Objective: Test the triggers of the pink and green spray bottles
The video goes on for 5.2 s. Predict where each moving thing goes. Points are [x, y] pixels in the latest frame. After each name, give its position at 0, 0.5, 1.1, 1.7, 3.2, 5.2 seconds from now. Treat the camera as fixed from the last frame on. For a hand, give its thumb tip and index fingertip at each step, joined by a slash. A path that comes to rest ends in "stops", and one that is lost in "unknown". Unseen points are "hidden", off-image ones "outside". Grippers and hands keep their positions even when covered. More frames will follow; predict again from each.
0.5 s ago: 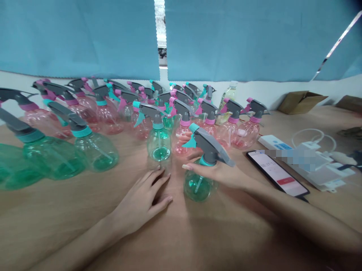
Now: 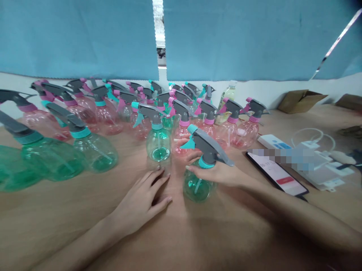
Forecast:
right hand: [187, 167]/[184, 164] [194, 164]/[191, 164] [194, 165]/[179, 155] [195, 166]/[190, 155] [191, 166]/[182, 145] [191, 169]/[187, 167]

